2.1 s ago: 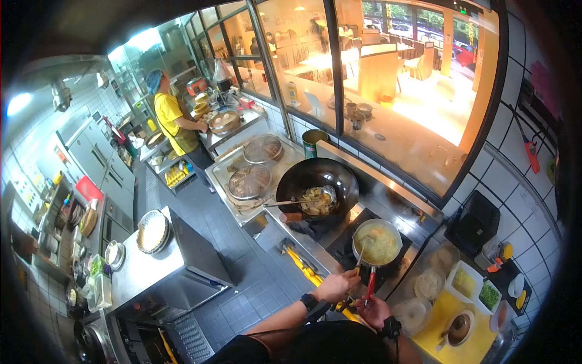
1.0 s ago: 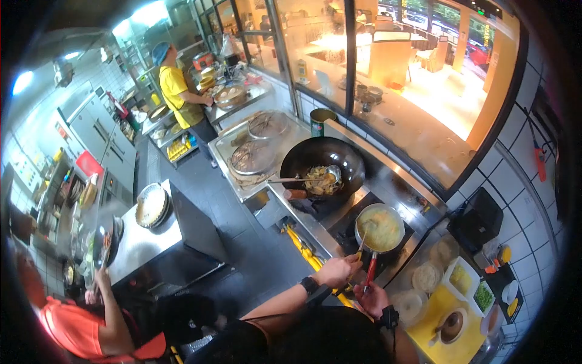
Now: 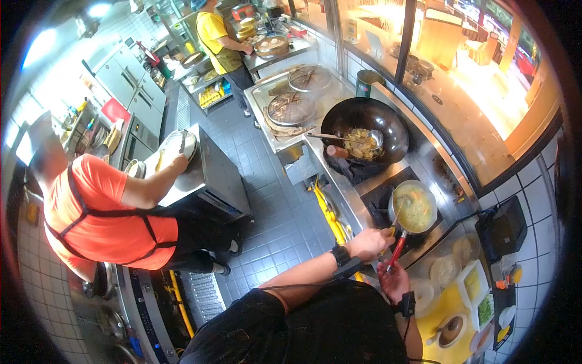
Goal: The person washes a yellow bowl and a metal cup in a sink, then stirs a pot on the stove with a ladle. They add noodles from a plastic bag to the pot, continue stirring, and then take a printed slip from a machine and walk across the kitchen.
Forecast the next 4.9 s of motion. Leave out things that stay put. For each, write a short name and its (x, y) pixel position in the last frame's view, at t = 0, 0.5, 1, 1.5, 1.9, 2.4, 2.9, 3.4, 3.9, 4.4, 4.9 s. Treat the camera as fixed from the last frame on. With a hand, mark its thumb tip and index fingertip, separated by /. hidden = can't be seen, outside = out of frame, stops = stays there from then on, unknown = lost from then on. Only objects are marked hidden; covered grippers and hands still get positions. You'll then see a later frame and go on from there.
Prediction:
metal ladle with yellow handle: (395, 221) (397, 219) (401, 218) (399, 219) (399, 219) (399, 219) (399, 217) (397, 220) (396, 220) (400, 228) (408, 223)
left hand: (377, 253)/(390, 240) (380, 251)/(392, 239) (382, 251)/(393, 240) (382, 251)/(393, 240) (379, 250)/(392, 239) (382, 251)/(392, 240) (380, 249)/(392, 239) (378, 251)/(392, 239) (379, 250)/(392, 238) (385, 253)/(393, 245) (391, 249)/(404, 240)

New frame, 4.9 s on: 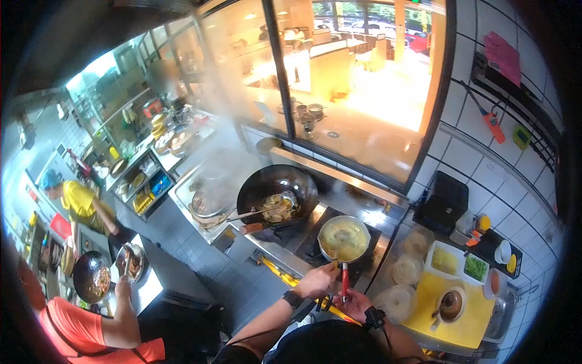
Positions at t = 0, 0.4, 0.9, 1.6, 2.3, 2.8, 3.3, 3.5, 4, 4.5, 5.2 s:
metal ladle with yellow handle: (336, 258) (333, 255) (343, 262) (342, 244) (355, 249) (341, 261) (335, 249) (331, 259) (339, 255) (340, 251) (339, 259)
left hand: (332, 285)/(340, 272) (331, 280)/(336, 271) (336, 286)/(342, 278) (326, 272)/(332, 266) (343, 276)/(350, 268) (322, 287)/(333, 280) (326, 279)/(328, 274) (335, 286)/(338, 280) (331, 283)/(342, 271) (330, 279)/(338, 270) (335, 286)/(340, 277)

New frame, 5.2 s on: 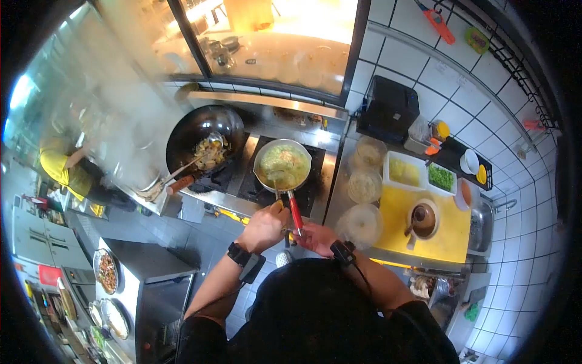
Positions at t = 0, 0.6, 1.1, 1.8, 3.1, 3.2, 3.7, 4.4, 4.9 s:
metal ladle with yellow handle: (276, 192) (278, 187) (275, 199) (267, 182) (278, 181) (278, 178) (276, 178) (262, 177) (325, 189)
left hand: (281, 223)/(284, 212) (284, 217)/(284, 208) (279, 233)/(281, 222) (271, 222)/(274, 208) (281, 217)/(282, 208) (281, 215)/(282, 206) (281, 207)/(280, 201) (257, 196)/(258, 192) (313, 228)/(320, 217)
right hand: (304, 224)/(296, 225) (306, 225)/(298, 228) (306, 224)/(299, 227) (309, 224)/(300, 226) (358, 251)/(346, 253) (361, 251)/(348, 253) (364, 249)/(349, 251) (362, 260)/(348, 261) (373, 285)/(362, 284)

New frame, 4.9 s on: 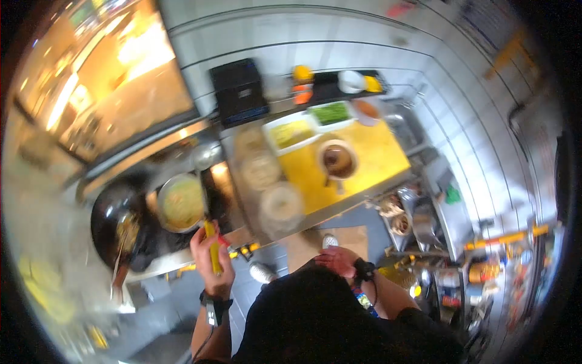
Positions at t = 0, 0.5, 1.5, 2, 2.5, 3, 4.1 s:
metal ladle with yellow handle: (206, 209) (391, 158) (418, 148) (407, 164) (365, 167) (375, 148) (346, 180)
green cloth: (452, 195) (452, 195) (452, 195) (452, 195) (454, 192) (463, 185) (450, 182)
left hand: (221, 248)/(217, 236) (405, 185)/(409, 176) (426, 165)/(424, 162) (429, 176)/(431, 171) (412, 200)/(413, 194) (418, 179)/(419, 174) (383, 218)/(389, 207)
right hand: (331, 247)/(321, 253) (407, 247)/(397, 248) (425, 287)/(416, 284) (445, 218)/(441, 219) (447, 198)/(451, 191) (461, 187)/(465, 188) (431, 186)/(435, 180)

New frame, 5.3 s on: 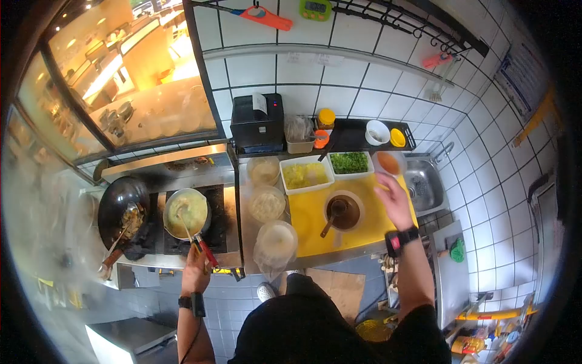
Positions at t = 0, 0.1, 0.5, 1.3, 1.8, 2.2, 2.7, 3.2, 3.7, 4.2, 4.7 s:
printed paper slip: (260, 103) (260, 103) (260, 103) (242, 100) (191, 216) (177, 326) outside (166, 357) (146, 347) (97, 334) (58, 315)
left hand: (208, 264)/(204, 250) (215, 268)/(206, 251) (222, 279)/(202, 263) (234, 311)/(213, 303) (205, 292)/(192, 284) (174, 337)/(175, 333) outside outside (140, 357)/(142, 356) outside (124, 361)/outside
right hand: (376, 191)/(378, 177) (356, 169)/(356, 154) (290, 106)/(286, 97) (251, 91)/(245, 81) (196, 200)/(184, 189) (172, 319)/(159, 311) (177, 362)/(176, 361) (163, 349)/(163, 349) (144, 340)/(146, 340) (96, 332)/(95, 330) (56, 311)/(56, 312)

